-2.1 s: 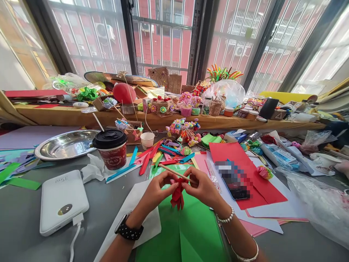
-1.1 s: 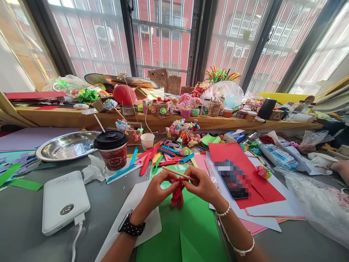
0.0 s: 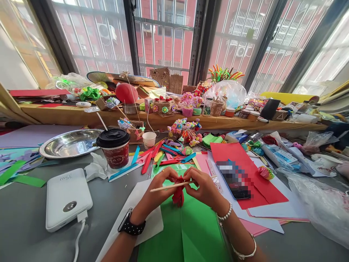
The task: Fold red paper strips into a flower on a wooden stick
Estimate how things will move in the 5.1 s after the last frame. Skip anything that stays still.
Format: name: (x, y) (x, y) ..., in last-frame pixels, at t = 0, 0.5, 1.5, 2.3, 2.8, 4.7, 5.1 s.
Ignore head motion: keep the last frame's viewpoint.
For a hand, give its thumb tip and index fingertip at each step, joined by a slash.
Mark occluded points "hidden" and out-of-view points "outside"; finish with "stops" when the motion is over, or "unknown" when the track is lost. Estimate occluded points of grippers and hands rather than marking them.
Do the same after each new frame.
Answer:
red paper flower: (178, 191) (178, 192) (175, 187) (172, 195) (173, 196) (168, 189) (172, 191)
left hand: (180, 183)/(178, 182) (179, 182)/(177, 182) (178, 177)/(177, 172) (180, 180)/(178, 177) (180, 179)/(179, 178) (174, 170)/(175, 176) (176, 177)/(177, 178)
right hand: (187, 185)/(184, 185) (184, 184)/(183, 185) (184, 181)/(178, 177) (183, 181)/(181, 183) (181, 183)/(182, 184) (182, 184)/(178, 184) (184, 183)/(179, 183)

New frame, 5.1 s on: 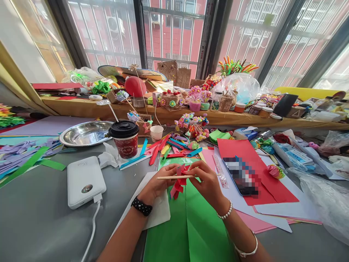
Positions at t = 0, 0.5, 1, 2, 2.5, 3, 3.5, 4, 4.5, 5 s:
red paper flower: (179, 182) (180, 178) (179, 178) (180, 177) (178, 176) (178, 174) (183, 175) (182, 177) (184, 175) (183, 174)
wooden stick: (191, 176) (189, 184) (188, 188) (189, 181) (186, 184) (188, 183) (190, 179) (189, 181) (190, 179) (191, 178)
left hand: (183, 169)/(183, 170) (183, 166)/(183, 169) (183, 165)/(181, 170) (185, 165)/(182, 171) (183, 164)/(181, 170) (180, 162)/(181, 168) (183, 167)/(184, 168) stops

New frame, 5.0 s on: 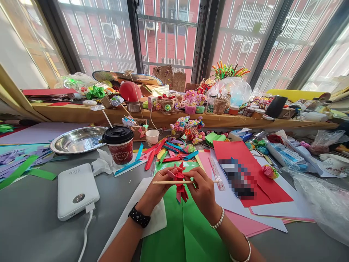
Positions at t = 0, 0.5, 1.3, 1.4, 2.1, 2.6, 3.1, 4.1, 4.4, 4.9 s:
red paper flower: (179, 179) (178, 180) (179, 182) (179, 182) (178, 181) (178, 181) (178, 180) (184, 165) (184, 163) (180, 167)
wooden stick: (187, 182) (187, 190) (184, 193) (184, 193) (186, 185) (184, 191) (184, 193) (195, 171) (194, 172) (190, 179)
left hand: (179, 172)/(180, 172) (179, 174)/(178, 176) (179, 171)/(181, 175) (179, 172)/(180, 176) (179, 170)/(179, 175) (179, 173)/(177, 175) (179, 173)/(177, 175) (180, 176)/(181, 172) (182, 173)/(176, 162) (183, 177)/(175, 153)
right hand: (187, 177)/(183, 176) (185, 181)/(182, 183) (183, 184)/(178, 177) (183, 184)/(178, 177) (183, 180)/(181, 177) (182, 182)/(180, 180) (183, 183)/(179, 180) (191, 170)/(190, 170) (194, 170)/(189, 170) (190, 174)/(185, 175)

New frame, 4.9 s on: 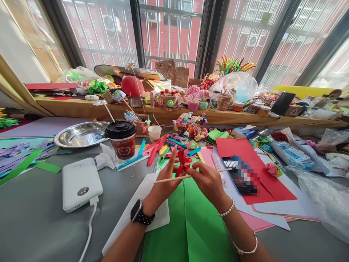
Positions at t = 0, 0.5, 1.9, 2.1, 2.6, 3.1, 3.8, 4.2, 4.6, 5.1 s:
red paper flower: (183, 163) (181, 167) (184, 169) (184, 169) (184, 170) (182, 164) (184, 166) (185, 168) stops
wooden stick: (193, 175) (192, 169) (194, 168) (195, 167) (195, 168) (195, 171) stops
left hand: (186, 173)/(177, 149) (188, 174)/(187, 159) (191, 177)/(188, 164) (190, 177)/(188, 165) (190, 177)/(189, 165) (189, 174)/(187, 163) (190, 175)/(189, 162) (186, 171)/(186, 172) (186, 171)/(187, 170) (186, 170)/(186, 173)

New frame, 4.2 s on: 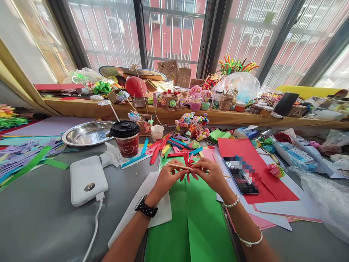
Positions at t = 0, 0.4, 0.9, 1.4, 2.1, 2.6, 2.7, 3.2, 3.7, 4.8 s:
red paper flower: (188, 167) (187, 168) (186, 169) (186, 170) (186, 173) (187, 178) (187, 178) (187, 169) stops
left hand: (188, 170)/(189, 171) (188, 169)/(189, 168) (188, 169)/(188, 171) (187, 170)/(187, 171) (188, 169)/(189, 173) (189, 171)/(187, 176) (189, 171)/(187, 176) (190, 171)/(184, 157) (191, 174)/(182, 153) (187, 165)/(185, 154)

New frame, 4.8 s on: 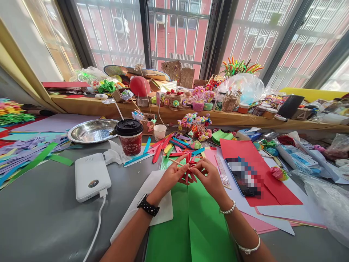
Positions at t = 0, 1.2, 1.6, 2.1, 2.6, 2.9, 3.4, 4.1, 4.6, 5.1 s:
wooden stick: (198, 172) (201, 172) (200, 172) (199, 172) (199, 171) (198, 170) (198, 171) (204, 168) (202, 171) (207, 164)
left hand: (189, 165)/(187, 154) (194, 174)/(191, 155) (194, 174)/(192, 156) (194, 174)/(192, 156) (194, 173)/(192, 156) (194, 172)/(191, 155) (194, 173)/(195, 159) (192, 171)/(192, 158) (195, 174)/(196, 160) (192, 171)/(191, 155)
right hand: (191, 168)/(192, 172) (191, 168)/(192, 170) (192, 168)/(192, 171) (192, 168)/(191, 171) (191, 168)/(191, 170) (192, 168)/(192, 170) (191, 169)/(191, 171) (192, 170)/(193, 166) (195, 168)/(191, 170) (194, 168)/(197, 159)

